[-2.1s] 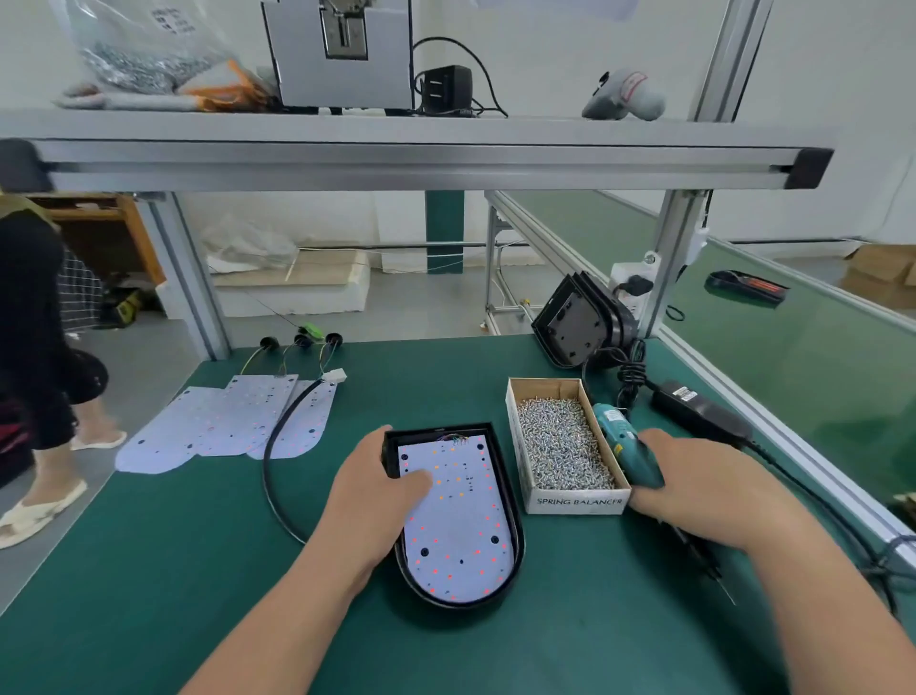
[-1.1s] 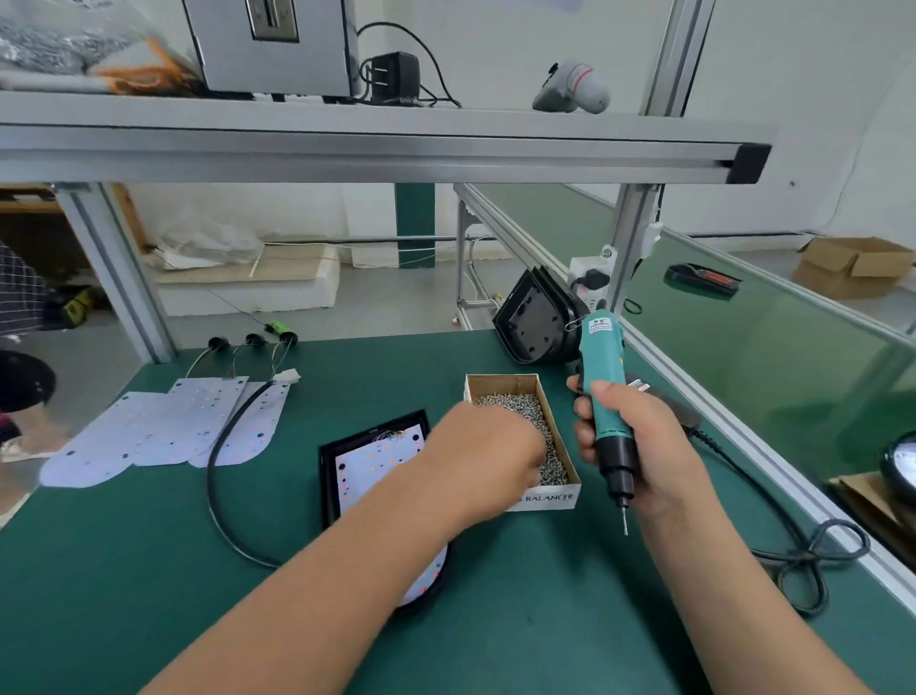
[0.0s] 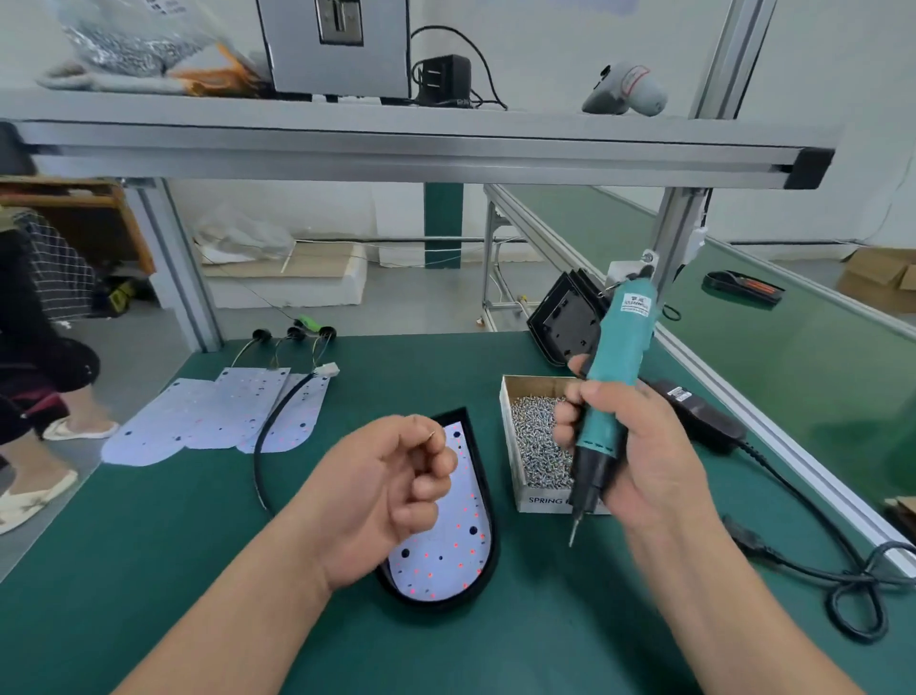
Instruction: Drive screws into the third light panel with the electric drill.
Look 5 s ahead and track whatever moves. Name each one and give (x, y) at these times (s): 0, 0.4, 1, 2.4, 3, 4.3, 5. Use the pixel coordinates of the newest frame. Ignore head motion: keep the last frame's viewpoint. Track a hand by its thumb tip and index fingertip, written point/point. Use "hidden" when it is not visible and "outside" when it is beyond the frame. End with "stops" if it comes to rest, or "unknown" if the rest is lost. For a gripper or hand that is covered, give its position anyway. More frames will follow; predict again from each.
black light panel with LED board and cable: (447, 516) (447, 516) (447, 516) (447, 516) (447, 516) (435, 517) (427, 519)
teal electric drill: (611, 390) (582, 386) (593, 398) (612, 392) (609, 404) (545, 408) (524, 411)
small silver screw: hidden hidden hidden (484, 496) (486, 494) (458, 546) (452, 557)
left hand: (436, 445)/(437, 451) (429, 475)/(426, 475) (439, 475)/(457, 470) (465, 503)/(472, 494) (464, 501)/(466, 494) (418, 477)/(396, 491) (418, 476)/(410, 490)
right hand: (573, 389)/(563, 366) (567, 345)/(545, 347) (576, 357)/(559, 359) (590, 357)/(581, 357) (585, 366)/(578, 369) (503, 393)/(496, 387) (474, 412)/(465, 406)

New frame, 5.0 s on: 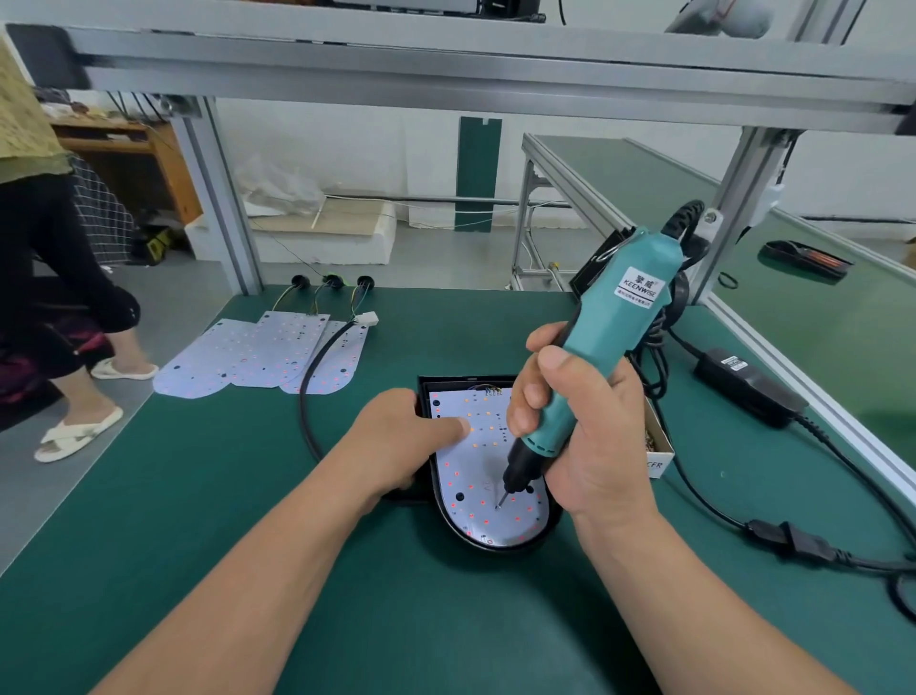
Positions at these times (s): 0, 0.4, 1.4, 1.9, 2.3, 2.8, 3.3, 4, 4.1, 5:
black light panel with LED board and cable: (484, 461) (483, 462) (490, 462) (495, 472) (495, 472) (495, 472) (495, 472) (488, 461) (496, 471) (493, 499)
teal electric drill: (594, 358) (581, 358) (667, 338) (668, 351) (684, 352) (694, 350) (685, 346) (690, 353) (691, 352) (652, 336)
left hand: (463, 425)/(457, 437) (464, 424)/(444, 435) (451, 373)/(428, 426) (465, 378)/(467, 382) (514, 427)/(531, 432) (517, 444)/(529, 431) (507, 450)/(529, 432) (471, 383)/(442, 370) (486, 409)/(462, 401) (487, 431)/(461, 424)
right hand: (540, 356)/(528, 351) (518, 365)/(506, 353) (604, 322)/(600, 315) (637, 318)/(629, 314) (663, 310)/(657, 311) (664, 311)/(660, 312) (648, 305)/(641, 309) (659, 314)/(656, 318) (660, 313)/(657, 317) (600, 322)/(606, 320)

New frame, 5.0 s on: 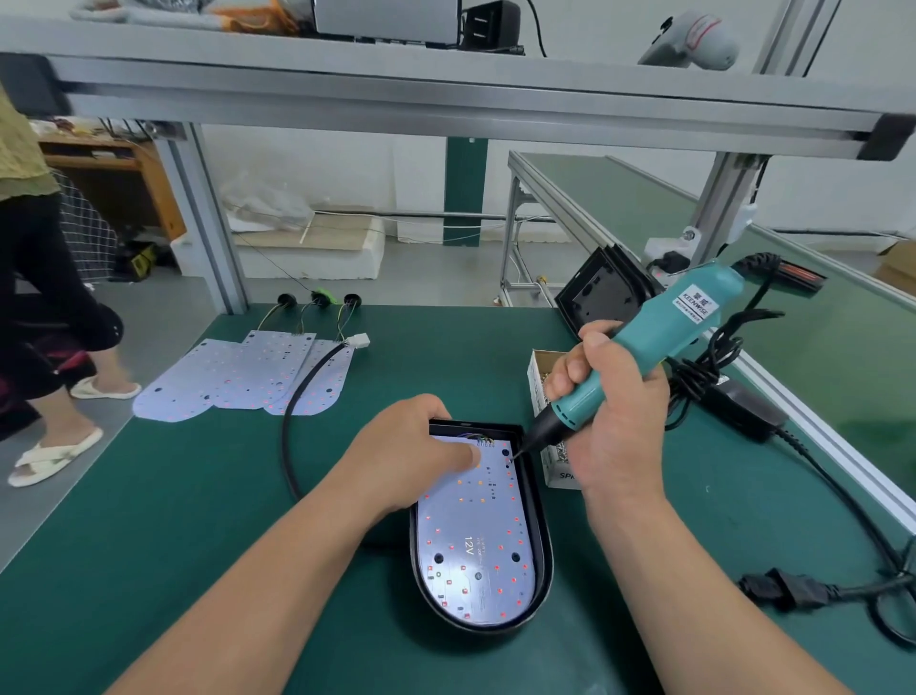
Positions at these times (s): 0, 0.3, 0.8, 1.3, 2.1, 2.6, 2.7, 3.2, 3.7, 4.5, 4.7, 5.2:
teal electric drill: (633, 355) (613, 350) (584, 343) (692, 322) (710, 367) (717, 362) (714, 362) (709, 362) (660, 357) (666, 360) (662, 357) (640, 372)
cardboard box of screws: (554, 416) (554, 416) (554, 416) (554, 416) (554, 416) (578, 422) (580, 422) (554, 422) stops
left hand: (474, 451)/(448, 445) (473, 453)/(446, 444) (474, 451)/(447, 442) (480, 453)/(453, 447) (578, 447)/(569, 440) (551, 415)/(549, 420) (561, 407)/(560, 414) (538, 393)/(542, 406) (458, 407)/(461, 408) (501, 453)/(498, 438) (489, 455)/(484, 442) (487, 452)/(481, 439)
right hand: (582, 342)/(588, 340) (551, 347)/(552, 345) (521, 350)/(534, 358) (635, 300)/(625, 295) (702, 330)/(692, 332) (699, 330)/(697, 331) (698, 329)/(695, 330) (685, 326)/(681, 325) (634, 317)/(624, 319) (642, 319)/(633, 323) (633, 317)/(625, 320) (636, 319)/(610, 335)

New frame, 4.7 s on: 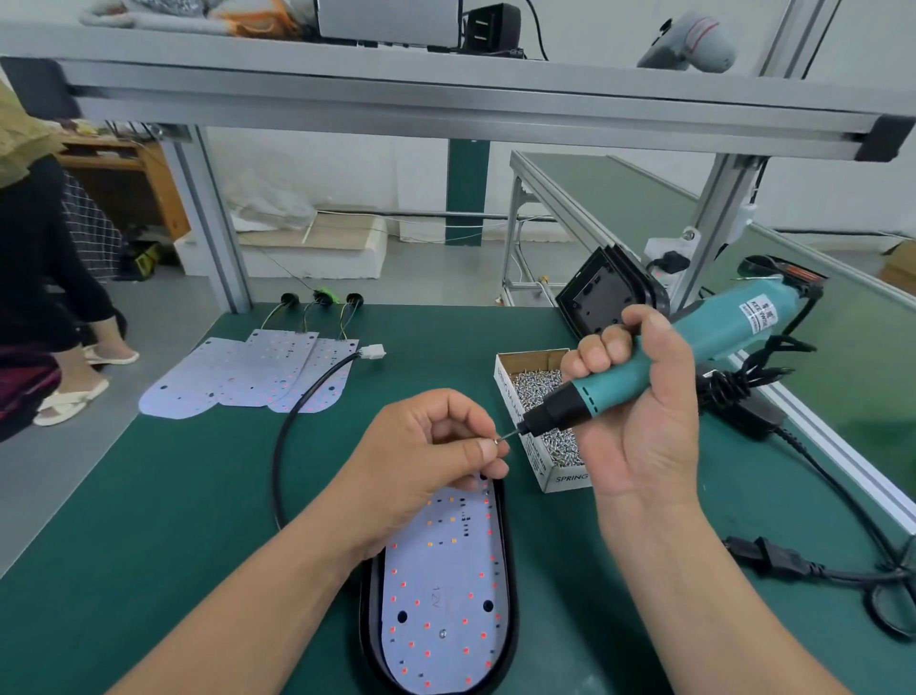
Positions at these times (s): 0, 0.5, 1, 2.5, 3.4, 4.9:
black light panel with LED board and cable: (441, 570) (441, 570) (441, 567) (506, 538) (509, 544) (457, 492)
teal electric drill: (658, 355) (637, 370) (628, 371) (609, 350) (561, 344) (649, 430)
small silver screw: (498, 438) (496, 438) (478, 458) (458, 466) (454, 470) hidden
left hand: (488, 452)/(483, 439) (487, 449)/(480, 435) (419, 459)/(409, 468) (475, 504)/(475, 413) (477, 499)/(483, 416) (416, 424)/(413, 424)
right hand: (630, 316)/(622, 319) (633, 318)/(607, 334) (616, 324)/(595, 336) (550, 339)/(547, 339) (491, 364)/(478, 336) (623, 394)/(653, 404)

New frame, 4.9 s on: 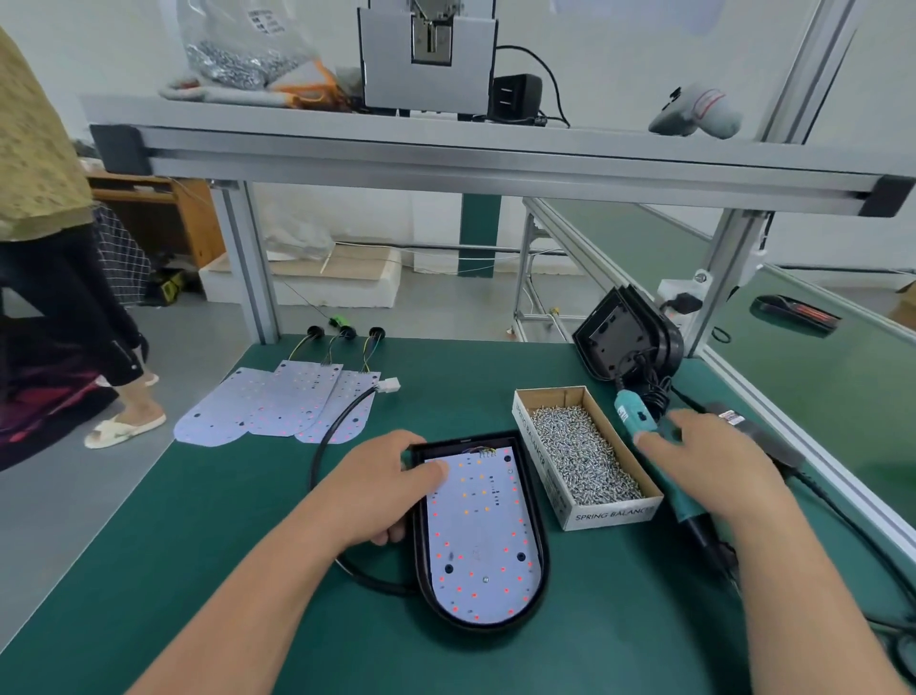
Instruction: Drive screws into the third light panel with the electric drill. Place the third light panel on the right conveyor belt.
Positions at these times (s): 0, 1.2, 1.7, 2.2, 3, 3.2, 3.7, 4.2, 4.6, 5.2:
black light panel with LED board and cable: (479, 527) (471, 532) (568, 433) hidden hidden hidden hidden hidden hidden hidden
empty black casing: (618, 337) (618, 337) (618, 337) (618, 337) (618, 337) (618, 337) (618, 337) (618, 337) (613, 333) (601, 308)
left hand: (440, 459)/(436, 458) (405, 417)/(417, 419) (397, 411)/(412, 444) unknown
right hand: (641, 433)/(670, 444) (491, 474)/(472, 441) (609, 412)/(594, 380) unknown

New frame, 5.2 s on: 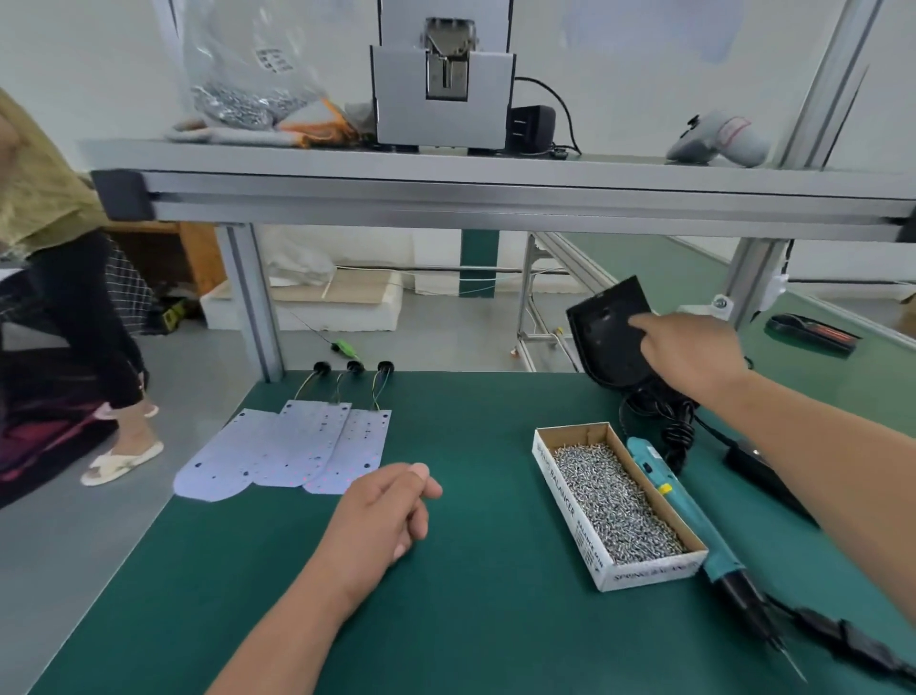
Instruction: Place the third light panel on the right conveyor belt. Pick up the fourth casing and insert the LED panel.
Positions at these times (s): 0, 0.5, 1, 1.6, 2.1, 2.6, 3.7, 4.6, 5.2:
empty black casing: (618, 337) (519, 550) (504, 601) stops
white LED board with cable: (302, 443) (302, 443) (302, 443) (303, 442) (362, 418) (429, 459) (458, 546) (428, 623) (397, 463)
left hand: (416, 469)/(433, 496) (406, 456)/(432, 469) (448, 497)/(458, 489) (395, 465)/(413, 485) (395, 470)/(404, 487) (409, 442)/(345, 388) (471, 454)/(462, 475) (475, 530)/(463, 541) (361, 397)/(381, 401)
right hand: (664, 333)/(642, 322) (575, 569)/(556, 569) (532, 488)/(547, 505) (337, 384)/(346, 399) (392, 342)/(379, 329) (481, 377)/(481, 353) (487, 422)/(478, 444) (498, 368)/(470, 371) (565, 381)/(571, 396)

